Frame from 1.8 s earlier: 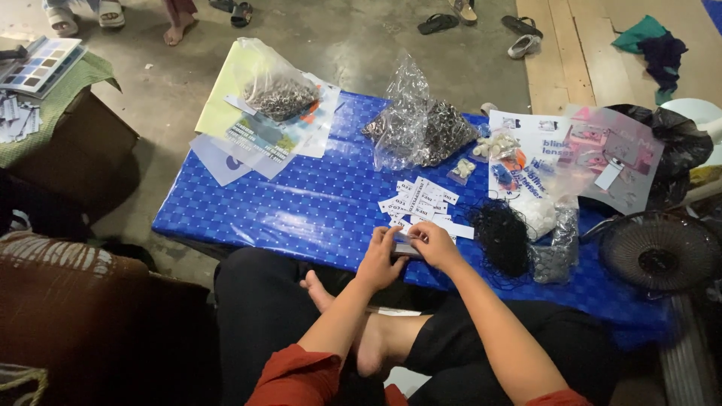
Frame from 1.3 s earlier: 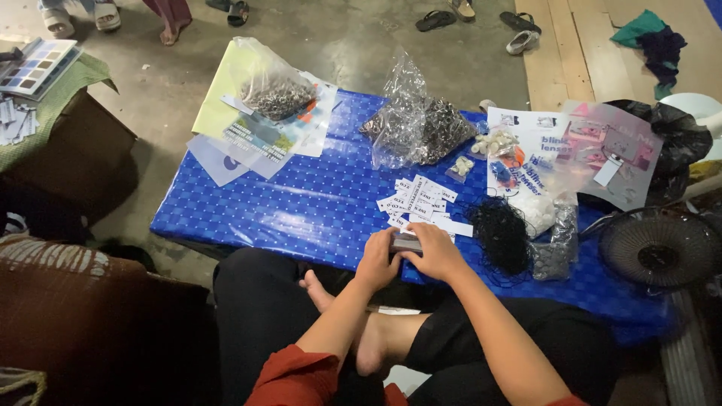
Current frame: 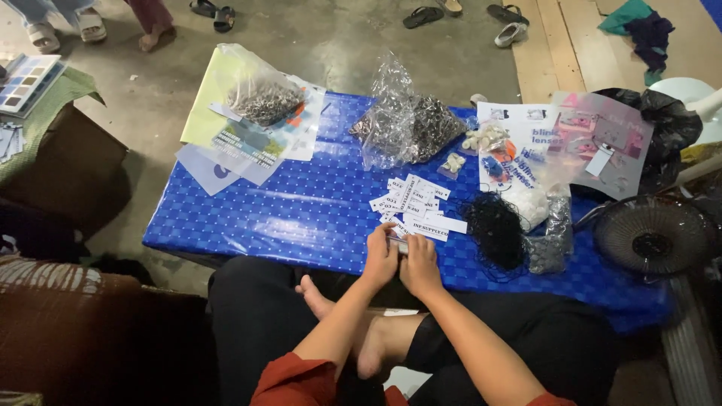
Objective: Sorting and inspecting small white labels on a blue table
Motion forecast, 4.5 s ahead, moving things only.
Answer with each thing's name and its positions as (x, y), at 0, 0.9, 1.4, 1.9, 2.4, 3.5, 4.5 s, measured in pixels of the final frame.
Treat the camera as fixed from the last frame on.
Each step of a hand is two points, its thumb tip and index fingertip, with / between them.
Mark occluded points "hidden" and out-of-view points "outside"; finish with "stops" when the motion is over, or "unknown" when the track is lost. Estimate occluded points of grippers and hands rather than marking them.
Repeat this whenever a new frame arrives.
stack of white labels: (398, 245) (372, 233) (377, 235) (380, 236) (377, 237) (377, 236) (375, 232)
left hand: (391, 245)/(393, 226) (383, 223)/(373, 221) (389, 231)/(379, 224) (394, 229)/(385, 226) (393, 228)/(383, 229) (393, 227)/(381, 227) (392, 226)/(376, 219)
right hand: (404, 261)/(404, 241) (433, 239)/(437, 222) (444, 227)/(441, 223) (420, 223)/(416, 217) (439, 235)/(440, 233) (433, 236)/(440, 231) (422, 240)/(431, 231)

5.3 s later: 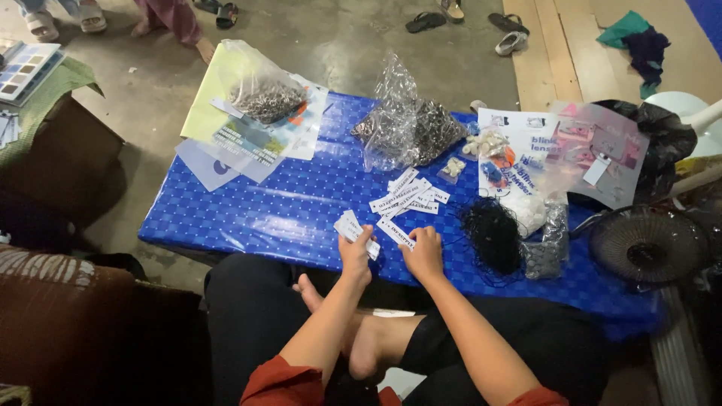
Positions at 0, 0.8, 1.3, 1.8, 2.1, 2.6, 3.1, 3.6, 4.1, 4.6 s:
stack of white labels: (357, 233) (367, 229) (359, 231) (372, 220) (390, 226) (400, 226) (368, 213) (393, 226) (384, 230) (375, 235)
bunch of loose white labels: (408, 196) (408, 196) (395, 191) (410, 232) (423, 233) (424, 232) (417, 237) (429, 229) (423, 230) (411, 233)
left hand: (371, 226)/(355, 225) (385, 225)/(371, 221) (372, 230)/(359, 224) (391, 225)/(371, 213) (399, 235)/(386, 223) (406, 241)/(398, 226) (389, 219)/(373, 211) (417, 228)/(401, 216) (400, 223)/(395, 223) (392, 231)/(389, 231)
right hand: (400, 248)/(411, 239) (383, 250)/(386, 242) (397, 209)/(398, 185) (424, 233)/(419, 216) (424, 244)/(431, 236) (418, 237)/(424, 223) (429, 237)/(428, 220) (414, 226)/(427, 210) (423, 223)/(430, 208) (425, 222)/(417, 201)

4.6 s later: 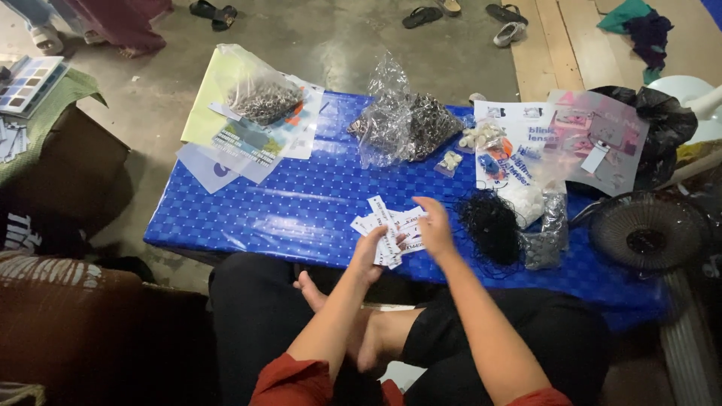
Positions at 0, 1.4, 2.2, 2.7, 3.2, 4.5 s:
stack of white labels: (372, 233) (363, 224) (397, 229) (395, 227) (378, 220) (354, 226)
bunch of loose white labels: (400, 229) (402, 231) (418, 221) (417, 226) (413, 221) (401, 231)
left hand: (389, 229)/(386, 229) (377, 238)/(365, 217) (392, 245)/(391, 228) (416, 244)/(403, 228) (400, 213)/(384, 211) (369, 218)/(356, 218)
right hand: (422, 218)/(413, 198) (428, 227)/(424, 226) (407, 242)/(408, 238) (410, 235)/(428, 220) (421, 226)/(428, 202) (418, 230)/(408, 230)

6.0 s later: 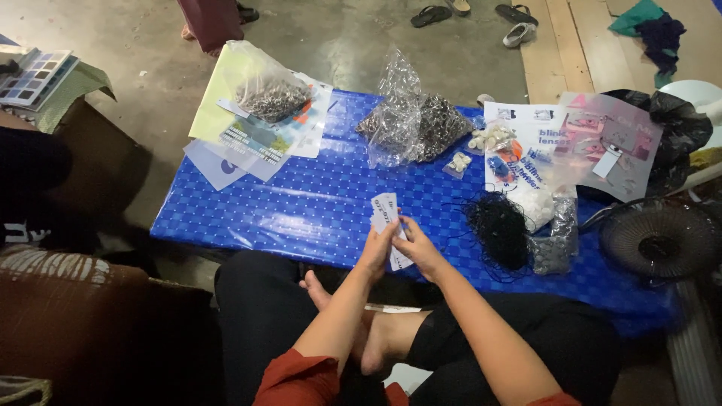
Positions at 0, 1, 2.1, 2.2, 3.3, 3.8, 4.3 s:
stack of white labels: (389, 228) (407, 231) stops
left hand: (399, 215)/(396, 211) (413, 232)/(413, 215) (400, 241)/(401, 217) (400, 245)/(400, 219) (391, 245)/(397, 209) (390, 243)/(401, 222) (401, 249)/(401, 222)
right hand: (390, 239)/(394, 217) (418, 244)/(408, 222) (413, 240)/(412, 219) (416, 244)/(411, 218) (421, 248)/(416, 211) (422, 242)/(410, 219) (415, 246)/(411, 220)

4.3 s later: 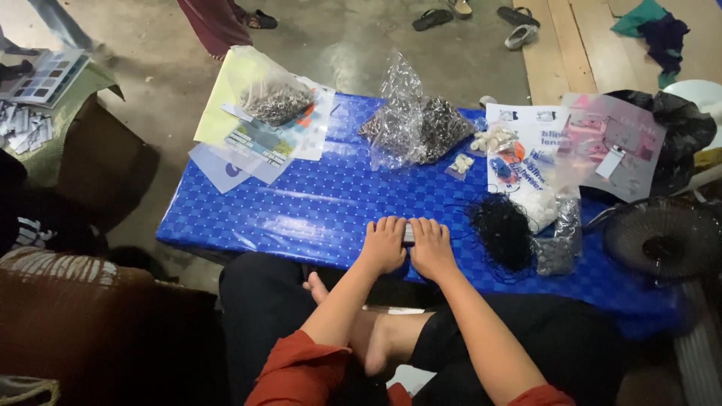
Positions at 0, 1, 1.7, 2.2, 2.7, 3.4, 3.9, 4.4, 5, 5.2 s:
stack of white labels: (408, 232) (405, 233) (398, 230) (399, 233) (407, 198) (409, 193) (418, 193) stops
left hand: (402, 250)/(402, 223) (398, 246)/(400, 223) (404, 241)/(391, 209) (407, 244)/(393, 213) (372, 229)/(366, 216) (387, 226)/(384, 206) (402, 201)/(405, 191) (396, 197)/(396, 190) (403, 193)/(405, 187) (411, 198)/(410, 189)
right hand: (416, 247)/(412, 221) (416, 245)/(410, 219) (411, 238)/(399, 218) (413, 238)/(405, 228) (413, 203)/(411, 196) (412, 206)/(413, 187) (421, 199)/(422, 189) (430, 204)/(426, 192) (419, 209)/(420, 187) (421, 205)/(419, 188)

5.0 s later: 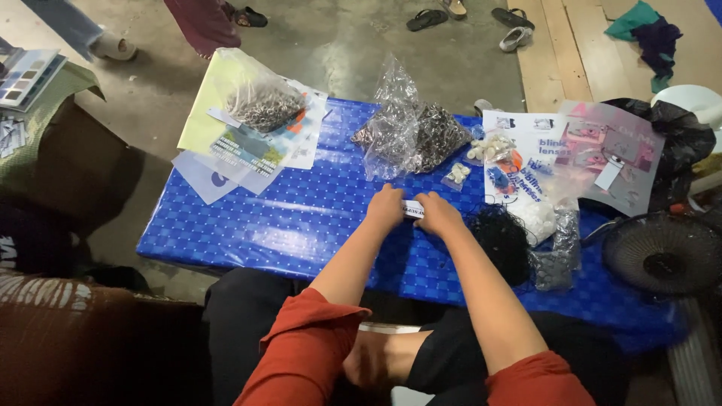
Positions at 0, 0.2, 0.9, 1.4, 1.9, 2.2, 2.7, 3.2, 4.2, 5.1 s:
bundle of black strings: (501, 242) (501, 242) (501, 242) (498, 247) (500, 261) (493, 257) (476, 254) (490, 256) stops
left hand: (398, 208)/(400, 201) (407, 212)/(406, 203) (396, 273)/(403, 254) (401, 278)/(410, 271) (488, 252)/(491, 236) (465, 242)/(467, 238) (414, 239)/(419, 233) (399, 239)/(407, 231) (375, 259)/(380, 252) (365, 260)/(371, 263)
right hand: (416, 225)/(416, 201) (417, 221)/(416, 203) (517, 225)/(523, 225) (505, 233)/(509, 226) (497, 235)/(493, 227) (510, 234)/(506, 226) (492, 242)/(487, 236) (440, 246)/(436, 242) (453, 242)/(444, 228) (451, 274)/(450, 273)

